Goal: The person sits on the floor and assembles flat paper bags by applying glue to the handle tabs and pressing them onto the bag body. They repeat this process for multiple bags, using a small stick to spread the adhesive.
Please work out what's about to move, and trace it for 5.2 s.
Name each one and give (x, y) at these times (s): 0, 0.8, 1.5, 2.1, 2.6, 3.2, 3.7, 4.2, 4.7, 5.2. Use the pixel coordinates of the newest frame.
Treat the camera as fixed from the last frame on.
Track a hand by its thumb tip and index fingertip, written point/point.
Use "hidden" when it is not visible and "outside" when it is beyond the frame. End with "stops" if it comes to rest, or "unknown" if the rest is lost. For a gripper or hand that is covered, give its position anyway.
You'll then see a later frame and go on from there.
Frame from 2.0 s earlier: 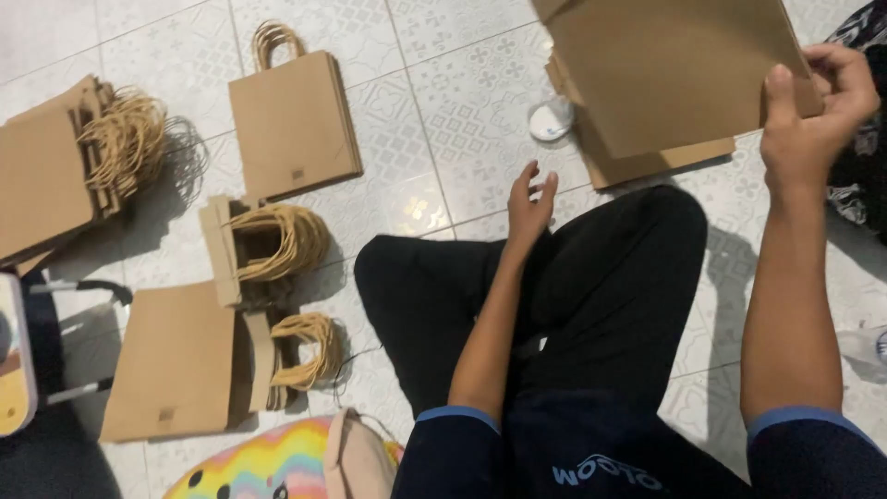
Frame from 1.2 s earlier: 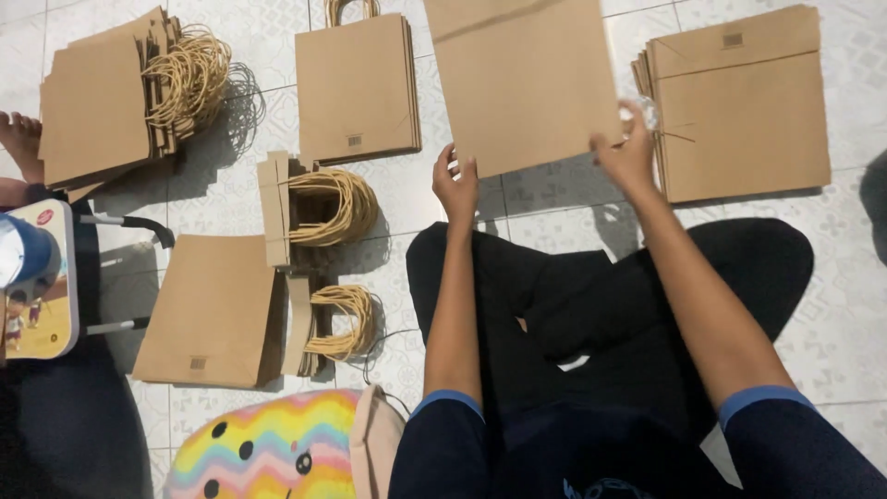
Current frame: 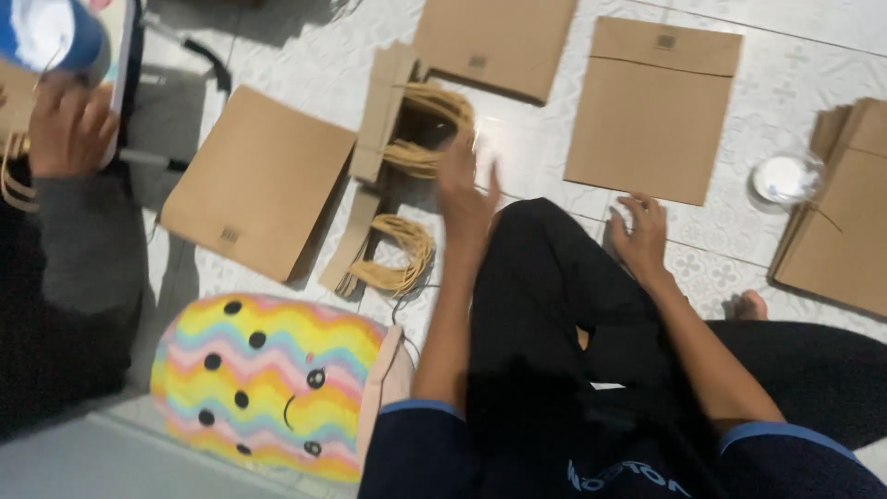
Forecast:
flat brown paper bag: (654, 111) (654, 111) (654, 111) (654, 111) (654, 111) (649, 127) (681, 106) stops
twine handle with paper tab: hidden hidden (420, 114) (440, 114) (582, 76) (666, 134) (668, 131) (683, 139) (661, 187) (652, 191)
thin glue stick with blue tip: (815, 209) (815, 209) (815, 209) (815, 209) (815, 209) (815, 209) (815, 209) (815, 209) (795, 223) (807, 221)
left hand: (494, 158)/(477, 134) (362, 143)/(357, 127) (389, 126)/(388, 93) (415, 144)/(416, 110) (560, 94)/(578, 58) (611, 192)/(594, 150) (638, 175)/(628, 145) (616, 141)/(614, 139) (643, 174)/(640, 168) (639, 187)/(639, 188)
right hand: (615, 216)/(618, 201) (409, 116)/(408, 100) (442, 101)/(441, 87) (456, 150)/(463, 138) (600, 124)/(611, 117) (672, 183)/(687, 177) (687, 170)/(690, 170) (710, 193)/(711, 191) (818, 243)/(822, 241) (827, 220)/(833, 218)

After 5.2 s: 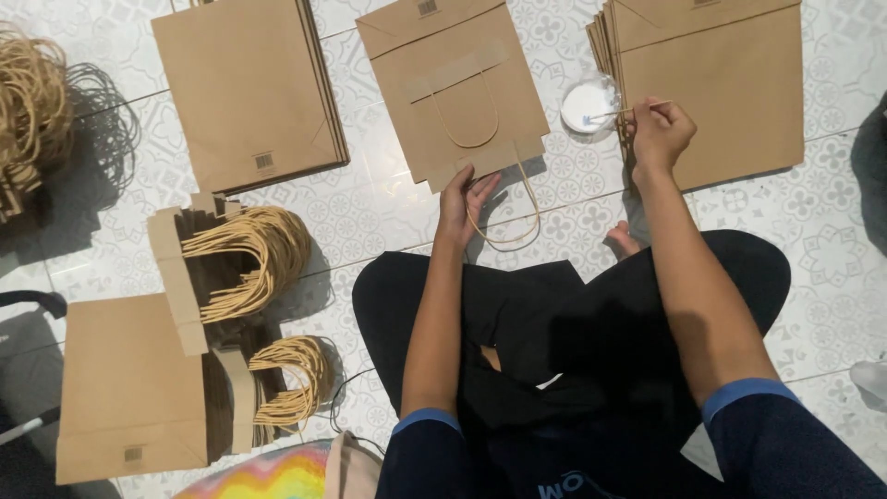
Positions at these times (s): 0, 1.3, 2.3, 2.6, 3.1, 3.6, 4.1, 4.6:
twine handle with paper tab: (485, 161) (502, 134) (502, 133) (505, 129) (496, 127) (508, 131) (514, 131) (518, 128)
thin glue stick with blue tip: (628, 111) (522, 111) (553, 94) (539, 102) (550, 100) (510, 131) stops
left hand: (470, 165)/(475, 162) (470, 140)/(488, 136) (462, 141)/(482, 131) (468, 136)/(493, 134) (466, 137)/(475, 114) (427, 139)/(486, 115) stops
right hand: (641, 102)/(645, 98) (537, 108)/(545, 98) (564, 90)/(573, 80) (550, 102)/(557, 90) (562, 98)/(570, 84) (517, 129)/(525, 119) stops

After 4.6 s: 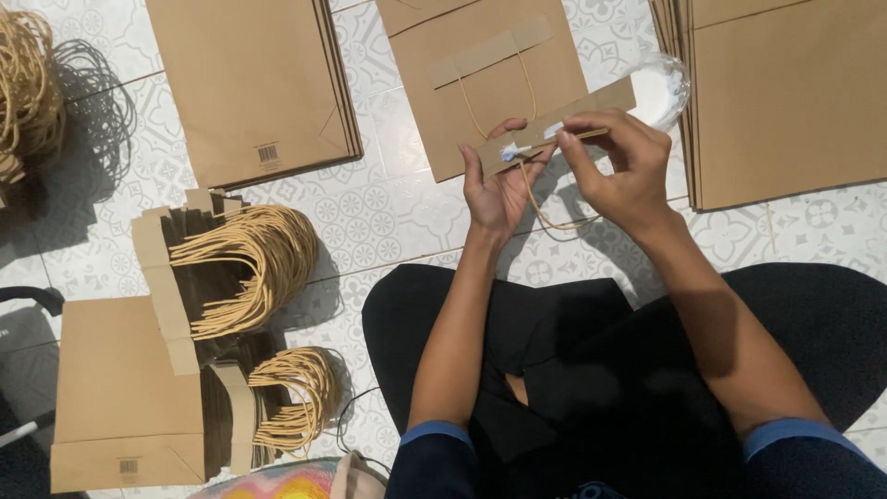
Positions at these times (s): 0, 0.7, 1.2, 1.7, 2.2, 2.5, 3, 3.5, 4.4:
twine handle with paper tab: (557, 128) (555, 130) (550, 128) (548, 129) (547, 128) (546, 127) (545, 127) stops
thin glue stick with blue tip: (556, 143) (557, 144) (584, 125) (576, 122) (587, 119) (599, 113) (628, 100) (636, 94) (669, 79)
right hand: (559, 132)/(567, 122) (559, 135)/(563, 129) (594, 119)/(604, 102) (600, 108)/(608, 104) (606, 104)/(616, 100) (614, 102)/(627, 96) (643, 87)/(655, 80) (652, 81)/(668, 78) (695, 61)/(707, 57)

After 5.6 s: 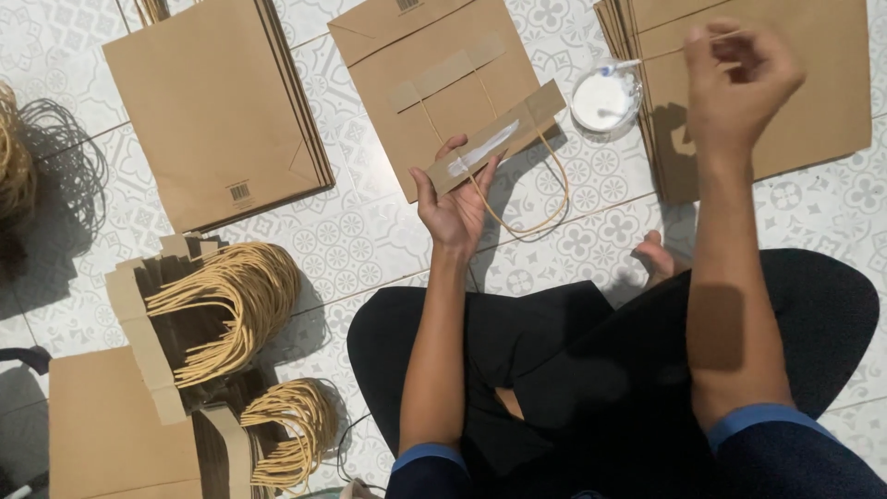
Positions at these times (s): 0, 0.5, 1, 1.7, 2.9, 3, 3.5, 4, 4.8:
thin glue stick with blue tip: (675, 51) (594, 87) (607, 81) (558, 112) (514, 145) (536, 126) (538, 128) (570, 108) (582, 94)
right hand: (696, 35)/(712, 31) (607, 71)/(620, 63) (623, 65)/(636, 59) (565, 103)/(571, 98) (520, 133)/(531, 127) (542, 117)/(551, 113) (550, 115)/(558, 111) (583, 93)/(593, 86) (594, 81)/(604, 78)

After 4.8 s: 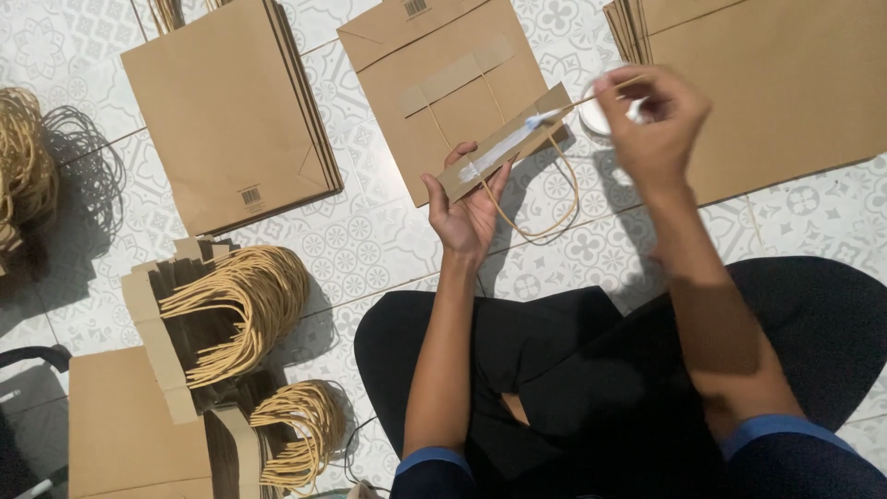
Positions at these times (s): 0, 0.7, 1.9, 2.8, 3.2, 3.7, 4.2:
thin glue stick with blue tip: (588, 98) (598, 97) (592, 99) (585, 103) (595, 96) (589, 99) (635, 73)
right hand: (600, 85)/(610, 82) (612, 82)/(622, 80) (596, 90)/(601, 87) (589, 96)/(592, 93) (601, 85)/(607, 82) (600, 84)/(610, 76) (651, 58)/(661, 56)

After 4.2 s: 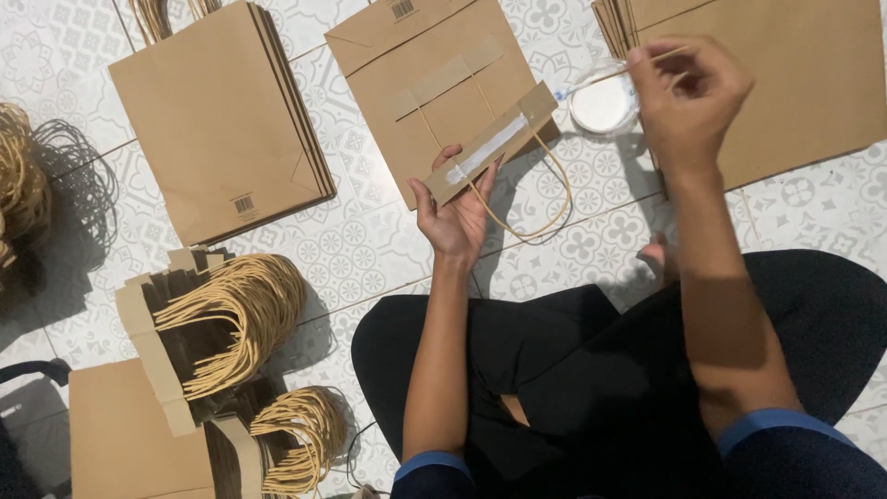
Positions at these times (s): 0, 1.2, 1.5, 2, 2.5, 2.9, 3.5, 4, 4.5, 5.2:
thin glue stick with blue tip: (621, 72) (635, 87) (677, 49) (608, 81) (600, 86) (594, 90) (604, 86) (606, 85) (578, 102) (558, 113)
right hand: (636, 57)/(646, 54) (627, 83)/(629, 76) (700, 31)/(709, 26) (621, 67)/(638, 53) (612, 70)/(627, 56) (604, 77)/(617, 63) (619, 65)/(638, 63) (614, 67)/(632, 65) (584, 86)/(601, 81) (559, 102)/(575, 96)

